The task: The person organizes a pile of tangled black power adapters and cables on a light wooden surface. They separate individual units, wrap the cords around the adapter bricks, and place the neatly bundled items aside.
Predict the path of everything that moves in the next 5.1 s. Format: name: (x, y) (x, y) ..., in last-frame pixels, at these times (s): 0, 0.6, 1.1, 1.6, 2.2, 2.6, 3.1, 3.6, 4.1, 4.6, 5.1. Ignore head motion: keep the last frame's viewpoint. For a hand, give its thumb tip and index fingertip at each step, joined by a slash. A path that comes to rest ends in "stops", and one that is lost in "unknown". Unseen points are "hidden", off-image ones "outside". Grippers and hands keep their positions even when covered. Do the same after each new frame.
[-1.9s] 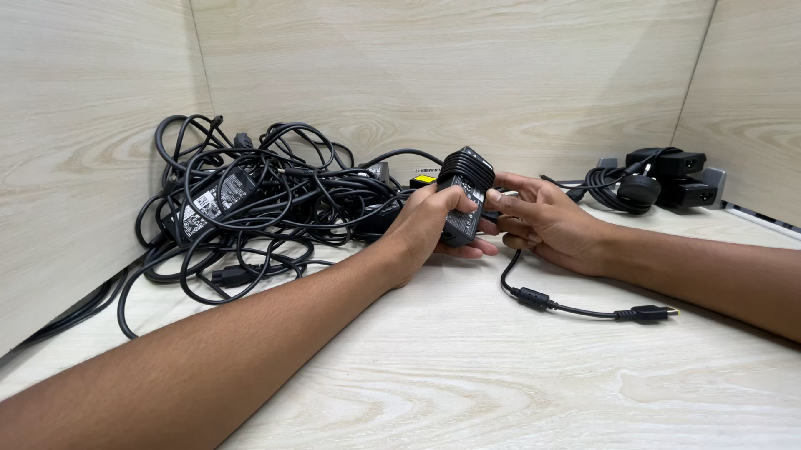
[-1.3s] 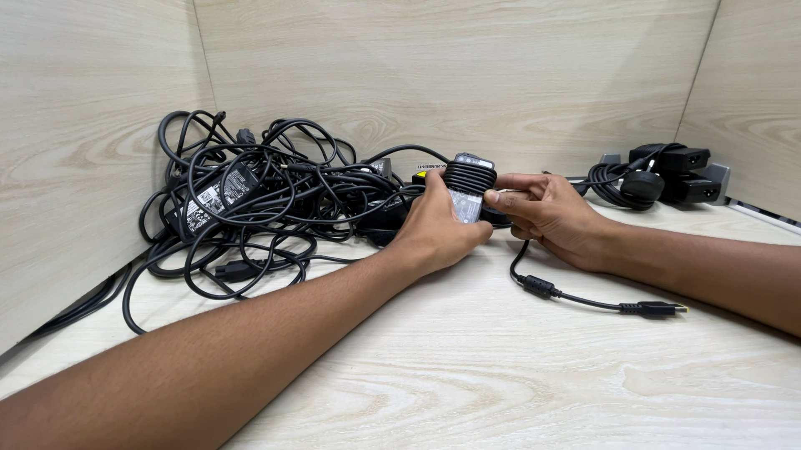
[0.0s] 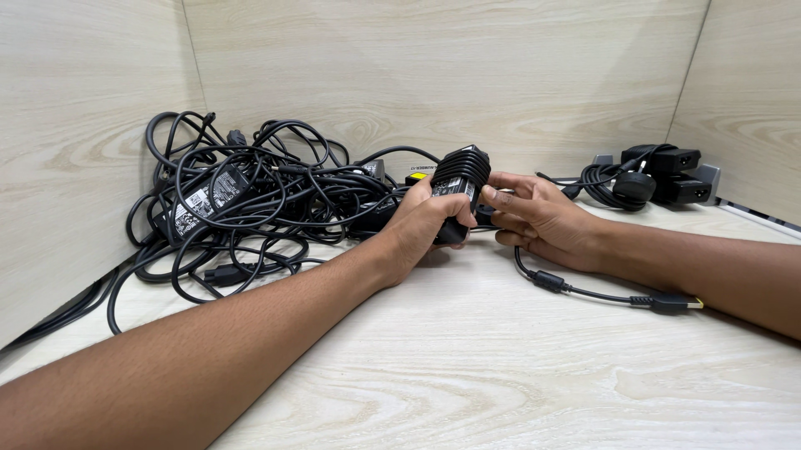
black power adapter with rectangular yellow-tipped plug: (458, 193) (465, 186) (455, 197) (460, 192) (461, 194) (455, 191) (456, 190) (466, 198) (488, 225) (496, 237) (495, 234)
left hand: (470, 217)/(462, 191) (478, 227)/(457, 203) (471, 217)/(464, 224) (474, 193)/(468, 186) (467, 168)/(442, 176) (458, 159)/(456, 183) (479, 173)/(439, 183) (477, 188)/(446, 181) (487, 228)/(478, 206) (486, 256)/(487, 218) (506, 255)/(484, 214)
right hand: (481, 187)/(463, 191) (481, 199)/(482, 169) (481, 197)/(474, 180) (476, 188)/(470, 202) (481, 184)/(467, 202) (485, 180)/(472, 201) (486, 195)/(472, 179) (490, 201)/(478, 176) (503, 216)/(493, 206) (509, 220)/(509, 206) (501, 222)/(517, 217)

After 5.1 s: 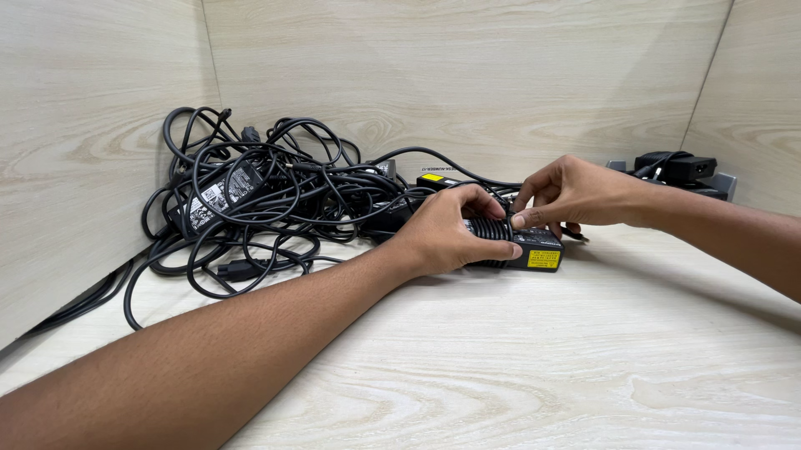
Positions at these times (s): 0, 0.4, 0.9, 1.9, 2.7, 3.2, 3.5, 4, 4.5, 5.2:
black power adapter with rectangular yellow-tipped plug: (507, 240) (507, 237) (507, 234) (502, 231) (498, 230) (493, 230) (492, 230) (490, 234) (487, 236) (488, 240)
left hand: (518, 261)/(497, 219) (521, 263)/(486, 221) (520, 258)/(494, 215) (516, 252)/(480, 216) (514, 245)/(475, 209) (510, 247)/(485, 212) (510, 246)/(481, 219) (503, 238)/(491, 214) (489, 213)/(491, 212) (489, 214)/(486, 216)
right hand: (513, 228)/(529, 223) (510, 197)/(523, 208) (521, 198)/(520, 185) (510, 193)/(509, 209) (523, 204)/(534, 222) (515, 221)/(525, 218) (511, 225)/(523, 223) (503, 226)/(495, 202) (495, 224)/(494, 211) (491, 227)/(511, 224)

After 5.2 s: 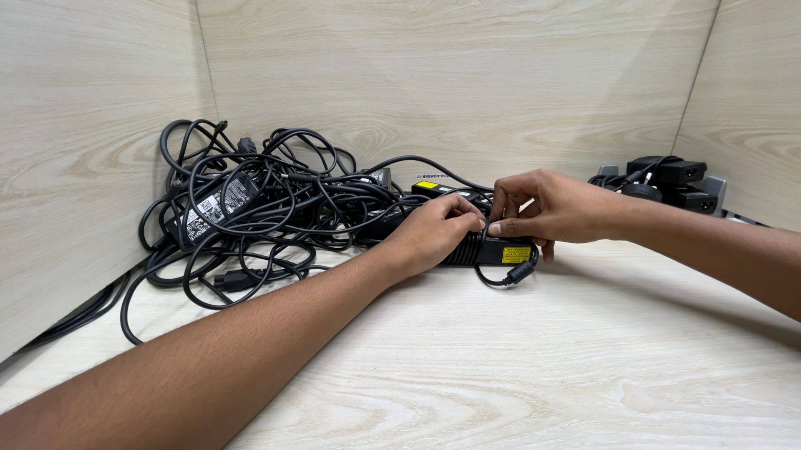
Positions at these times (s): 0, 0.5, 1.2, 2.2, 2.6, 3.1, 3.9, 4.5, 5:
left hand: (482, 220)/(479, 222) (477, 220)/(474, 222) (446, 186)/(425, 196) (433, 179)/(426, 191) (496, 248)/(430, 169) (496, 256)/(430, 166) (492, 257)/(430, 160) (495, 261)/(434, 159) (495, 258)/(443, 149)
right hand: (484, 233)/(504, 230) (504, 236)/(491, 223) (483, 224)/(489, 231) (486, 239)/(485, 218) (490, 229)/(473, 209) (486, 236)/(493, 221) (500, 223)/(493, 223) (491, 231)/(489, 226) (481, 207)/(483, 230)

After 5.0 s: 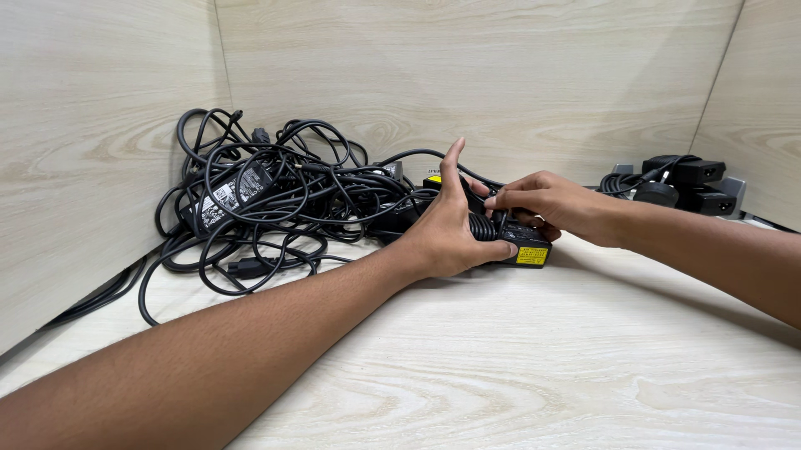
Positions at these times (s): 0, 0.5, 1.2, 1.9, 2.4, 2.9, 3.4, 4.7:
black power adapter with rectangular yellow-tipped plug: (498, 238) (506, 235) (519, 234) (528, 240) (534, 235) (533, 233) (539, 237) (510, 204)
left hand: (508, 252)/(459, 141) (530, 238)/(435, 178) (537, 232)/(494, 245) (544, 261)/(497, 258) (561, 230)/(500, 248) (551, 232)/(494, 251) (550, 233)/(497, 252) (521, 205)/(489, 197)
right hand: (495, 201)/(497, 225) (496, 195)/(501, 211) (492, 184)/(495, 201) (489, 191)/(496, 208) (495, 177)/(495, 193) (470, 169)/(487, 176) (470, 175)/(489, 175) (529, 221)/(515, 196)

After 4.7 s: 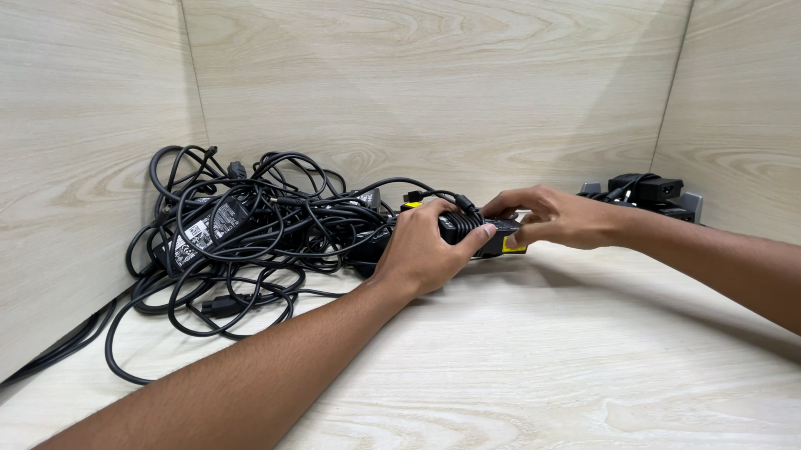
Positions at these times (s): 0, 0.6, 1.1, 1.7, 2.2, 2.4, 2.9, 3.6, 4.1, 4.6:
black power adapter with rectangular yellow-tipped plug: (481, 234) (512, 214) (563, 190) (564, 196) (555, 194) (568, 192) stops
black power adapter with yellow and white labels: (423, 207) (423, 207) (423, 207) (423, 207) (423, 207) (423, 207) (442, 205) (444, 196) (464, 196) (486, 213)
left hand: (491, 233)/(461, 224) (475, 222)/(436, 192) (469, 231)/(448, 208) (470, 234)/(449, 210) (448, 235)/(439, 224) (447, 233)/(441, 220) (448, 232)/(445, 221) (445, 227)/(440, 190) (470, 243)/(457, 187) (513, 239)/(474, 210)
right hand: (501, 247)/(487, 221) (532, 237)/(523, 203) (569, 205)/(584, 177) (547, 211)/(567, 185) (551, 206)/(552, 172) (511, 208)/(512, 207) (465, 230)/(478, 220) (481, 202)/(491, 197) (508, 181)/(511, 176) (547, 157)/(513, 175)

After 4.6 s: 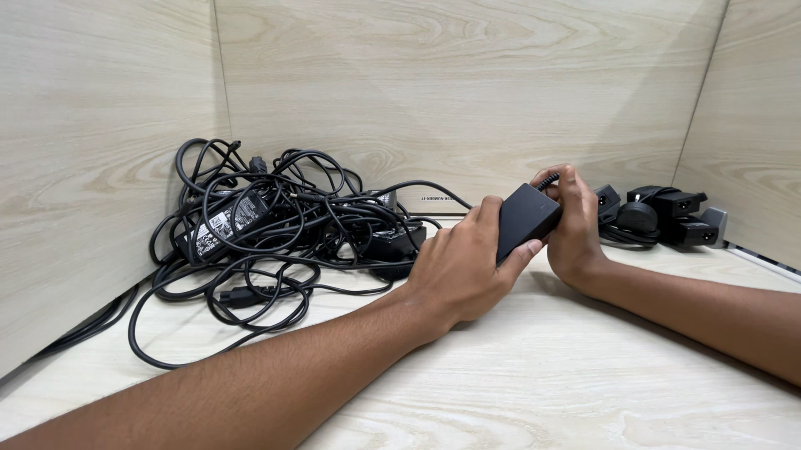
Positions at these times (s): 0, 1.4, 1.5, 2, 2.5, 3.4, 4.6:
black power adapter with yellow and white labels: (521, 222) (520, 267) (527, 260) (546, 249) (564, 238) hidden (578, 252)
left hand: (534, 249)/(495, 217) (424, 301)/(410, 295) (442, 305)/(417, 289) (481, 304)/(455, 326) (444, 299)/(408, 288) (594, 403)/(566, 411) (474, 236)/(470, 271)
right hand: (572, 168)/(536, 185) (447, 326)/(445, 321) (468, 316)/(454, 308) (555, 258)/(504, 230) (550, 247)/(580, 263) (459, 279)/(447, 246) (549, 252)/(592, 234)

